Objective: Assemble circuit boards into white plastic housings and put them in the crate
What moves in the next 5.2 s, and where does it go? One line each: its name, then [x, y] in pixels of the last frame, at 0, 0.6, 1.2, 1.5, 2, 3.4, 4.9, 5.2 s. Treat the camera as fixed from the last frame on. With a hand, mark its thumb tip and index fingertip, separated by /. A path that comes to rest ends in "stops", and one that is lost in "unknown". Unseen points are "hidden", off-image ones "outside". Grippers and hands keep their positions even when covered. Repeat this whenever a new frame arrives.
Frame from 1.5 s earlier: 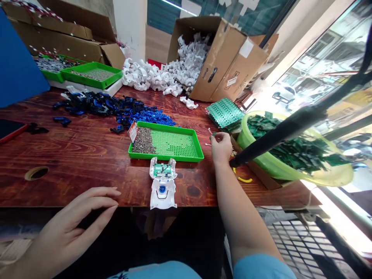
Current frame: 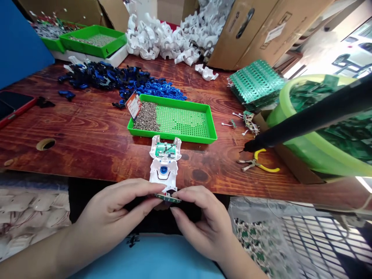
small green circuit board with wires: [168, 198] [176, 207] [173, 210] [171, 213] [182, 202] [212, 180] [175, 199] [175, 205]
left hand: [155, 198]/[169, 189] [161, 199]/[173, 197] [151, 209]/[166, 206] [146, 208]/[163, 206] [158, 209]/[164, 214] [83, 123]/[95, 131] [163, 209]/[167, 200] [168, 212]/[169, 212]
right hand: [177, 209]/[176, 197] [181, 211]/[178, 209] [180, 215]/[179, 204] [185, 216]/[180, 210] [194, 210]/[194, 207] [214, 189]/[221, 179] [189, 205]/[181, 196] [188, 210]/[180, 205]

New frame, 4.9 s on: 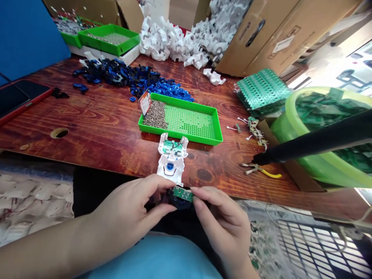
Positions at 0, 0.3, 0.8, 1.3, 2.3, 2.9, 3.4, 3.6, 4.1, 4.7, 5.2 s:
small green circuit board with wires: [183, 194] [182, 199] [181, 201] [177, 201] [173, 189] [173, 188] [169, 192] [166, 193] [140, 216] [173, 158] [173, 169]
black plastic bracket: [178, 201] [180, 206] [177, 205] [174, 205] [172, 197] [171, 196] [167, 198] [164, 199] [142, 231] [172, 165] [173, 174]
left hand: [169, 203]/[174, 195] [175, 206]/[175, 206] [175, 207]/[178, 212] [172, 205]/[171, 214] [172, 189]/[174, 192] [172, 192]/[176, 187] [168, 197]/[174, 196] [164, 200]/[171, 199] [129, 208]/[154, 202] [159, 166]/[162, 163] [166, 167]/[168, 170]
right hand: [195, 201]/[191, 190] [194, 206]/[189, 198] [194, 205]/[185, 202] [192, 206]/[181, 204] [168, 213]/[180, 191] [176, 206]/[182, 188] [174, 204]/[179, 190] [169, 207]/[175, 191] [150, 239]/[150, 206] [174, 170]/[176, 155] [177, 181]/[173, 166]

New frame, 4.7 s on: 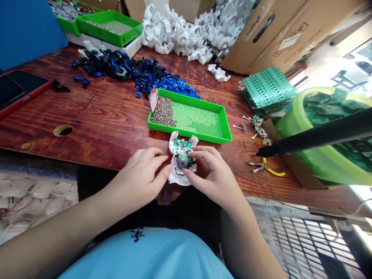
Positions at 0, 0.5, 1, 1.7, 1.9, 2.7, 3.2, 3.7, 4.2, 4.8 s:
white plastic housing: [182, 159] [185, 163] [181, 162] [187, 165] [191, 168] [191, 169] [187, 172] [183, 166] [181, 162] [181, 162]
small green circuit board with wires: [185, 157] [186, 168] [176, 169] [187, 179] [188, 183] [185, 180] [184, 182] [182, 170] [180, 165] [181, 165]
black plastic bracket: [184, 164] [186, 174] [178, 177] [187, 185] [187, 185] [185, 186] [186, 188] [187, 178] [186, 172] [186, 172]
black electric screwdriver: [320, 136] [320, 136] [320, 136] [320, 136] [320, 136] [320, 136] [320, 136] [321, 105] [321, 74] [288, 56]
left hand: [172, 166]/[172, 162] [179, 167]/[179, 169] [177, 170]/[172, 166] [177, 184]/[184, 167] [177, 187]/[182, 170] [185, 183]/[193, 165] [194, 185]/[193, 166] [193, 171]/[194, 166] [191, 163]/[193, 162] [191, 162]/[192, 161]
right hand: [187, 170]/[188, 155] [190, 181]/[185, 166] [184, 184]/[180, 169] [197, 182]/[194, 174] [195, 184]/[193, 178] [191, 184]/[192, 174] [192, 182]/[190, 178] unknown

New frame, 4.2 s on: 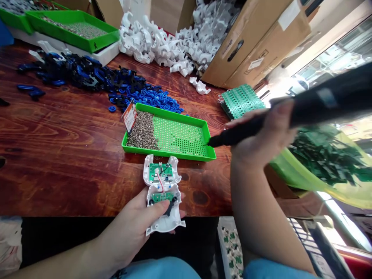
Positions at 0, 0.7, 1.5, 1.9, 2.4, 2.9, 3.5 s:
black electric screwdriver: [296, 111] [264, 86] [255, 113] [251, 130] [247, 129] [253, 134] [260, 83]
left hand: [174, 196]/[177, 190] [174, 195]/[177, 188] [173, 198]/[174, 186] [173, 198]/[174, 185] [173, 200]/[173, 187] [173, 203]/[171, 185] [173, 201]/[174, 188]
right hand: [279, 102]/[272, 108] [232, 97]/[228, 102] unknown

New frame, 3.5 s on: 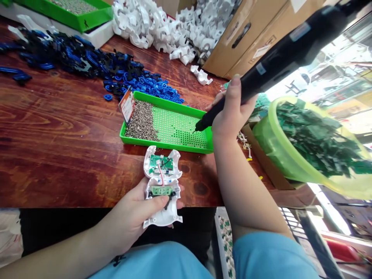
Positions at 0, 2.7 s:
left hand: [174, 192]/[174, 180] [173, 201]/[174, 181]

